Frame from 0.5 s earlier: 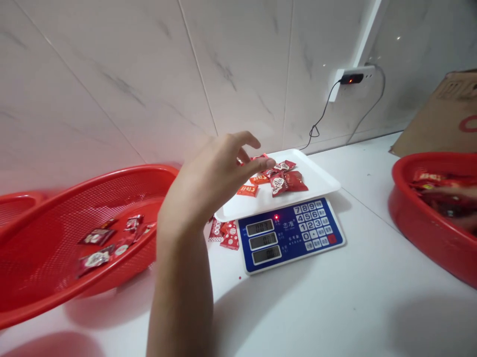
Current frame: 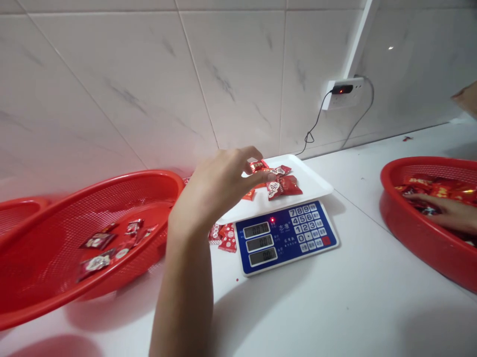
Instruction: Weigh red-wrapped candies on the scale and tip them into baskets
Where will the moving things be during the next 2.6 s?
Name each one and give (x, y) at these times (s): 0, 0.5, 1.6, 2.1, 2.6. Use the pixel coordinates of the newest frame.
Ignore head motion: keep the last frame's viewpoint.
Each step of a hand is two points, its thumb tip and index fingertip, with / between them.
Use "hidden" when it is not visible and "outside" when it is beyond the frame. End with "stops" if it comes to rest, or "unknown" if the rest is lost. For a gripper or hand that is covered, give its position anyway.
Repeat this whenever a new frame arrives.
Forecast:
handful of red-wrapped candies: hidden hidden (263, 164) (273, 148) (291, 137)
left hand: (274, 174)/(266, 169) (267, 167)/(260, 159) (261, 171)/(261, 155) (264, 157)/(270, 150) (267, 150)/(267, 133)

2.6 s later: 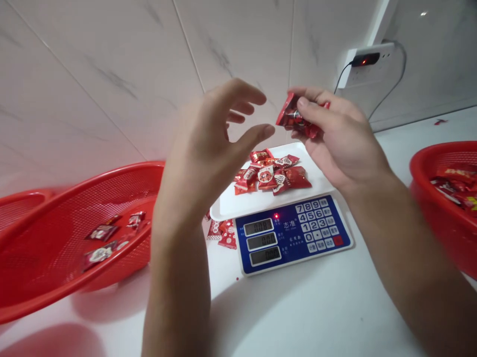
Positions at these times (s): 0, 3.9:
left hand: (269, 131)/(269, 109) (256, 197)/(268, 169)
right hand: (293, 100)/(289, 94) (265, 203)/(268, 160)

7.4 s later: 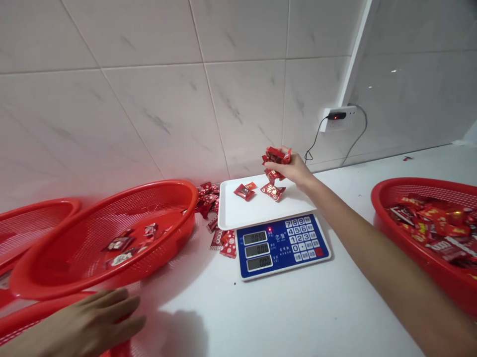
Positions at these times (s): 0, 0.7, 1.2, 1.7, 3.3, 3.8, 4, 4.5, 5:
bunch of red-wrapped candies: (276, 162) (284, 173) (275, 184) (267, 193) stops
small red-wrapped candy: hidden hidden hidden hidden hidden (298, 176) (332, 150) (331, 153) hidden
right hand: (263, 165)/(266, 158) (282, 171)/(274, 168) (278, 175)/(271, 182) (285, 161)/(275, 164) unknown

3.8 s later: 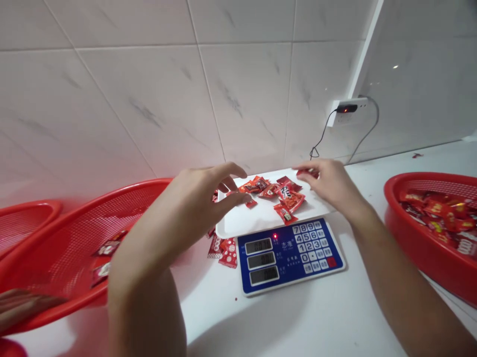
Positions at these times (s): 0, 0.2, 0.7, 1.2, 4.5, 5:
red plastic mesh basket: hidden hidden hidden hidden (94, 243) (109, 265)
small red-wrapped candy: (307, 174) (354, 142) (354, 146) hidden hidden hidden
left hand: (247, 192)/(246, 183) (253, 191)/(251, 185) (257, 198)/(256, 188) (261, 198)/(257, 188) (162, 252)/(158, 253) unknown
right hand: (300, 170)/(290, 167) (343, 141)/(336, 130) (343, 141)/(338, 127) (316, 164)/(301, 148) unknown

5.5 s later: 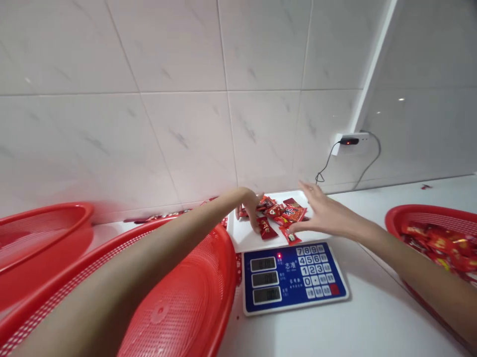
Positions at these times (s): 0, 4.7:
bunch of red-wrapped candies: (277, 215) (165, 308)
right hand: (287, 231)/(295, 183) (306, 187)/(315, 175)

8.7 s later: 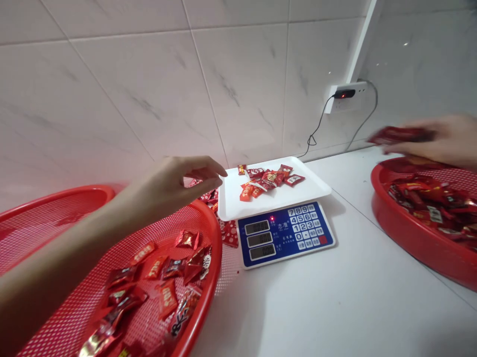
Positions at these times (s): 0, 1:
left hand: (218, 180)/(222, 181) (201, 209)/(203, 212)
right hand: (378, 141)/(377, 142) (310, 174)/(298, 166)

